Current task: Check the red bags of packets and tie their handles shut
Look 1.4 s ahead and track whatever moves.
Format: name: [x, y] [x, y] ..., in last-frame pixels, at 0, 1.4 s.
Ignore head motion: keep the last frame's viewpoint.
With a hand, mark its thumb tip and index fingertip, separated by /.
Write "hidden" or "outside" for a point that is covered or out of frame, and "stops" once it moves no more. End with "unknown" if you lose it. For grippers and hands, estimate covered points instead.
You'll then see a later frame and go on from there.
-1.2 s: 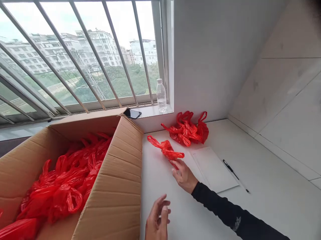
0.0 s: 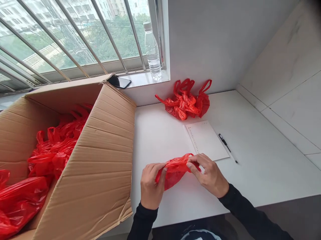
left hand: [167, 170]/[169, 165] [146, 171]/[148, 159]
right hand: [189, 165]/[188, 165] [212, 158]/[213, 151]

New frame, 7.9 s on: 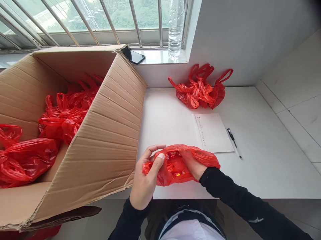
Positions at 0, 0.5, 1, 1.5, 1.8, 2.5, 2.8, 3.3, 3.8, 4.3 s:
red plastic bag of packets: [178, 166] [180, 166] [180, 166] [186, 168] [195, 170] [188, 176] [183, 167] [179, 169] [180, 166] [176, 161]
left hand: [164, 154]/[164, 147] [165, 154]/[165, 148] [170, 157]/[166, 147] [158, 175]/[164, 163] [176, 197]/[179, 164] [187, 175]/[190, 166] [194, 168]/[195, 157] [175, 146]/[184, 156] [171, 161]/[180, 152] [159, 166]/[165, 151]

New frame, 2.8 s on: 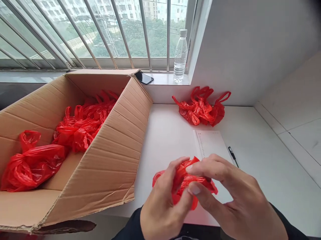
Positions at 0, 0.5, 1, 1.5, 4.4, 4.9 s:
red plastic bag of packets: [184, 183] [180, 185] [181, 182] [177, 177] [52, 170] [80, 135]
left hand: [193, 184]/[194, 173] [177, 162]/[184, 172] [172, 176]/[181, 168] [161, 180]/[167, 165] [54, 143]/[53, 146] unknown
right hand: [194, 186]/[189, 178] [191, 176]/[189, 179] [183, 159]/[176, 157] [195, 158]/[194, 160] unknown

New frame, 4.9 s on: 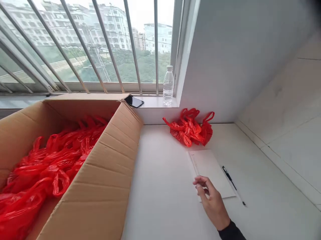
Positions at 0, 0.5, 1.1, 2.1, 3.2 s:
red plastic bag of packets: [183, 133] [184, 132] [188, 192] [194, 206] [198, 209]
right hand: [197, 185]/[194, 181] [179, 148]/[178, 142] [200, 194]/[191, 186] [216, 191]/[216, 197] [205, 203]/[200, 190]

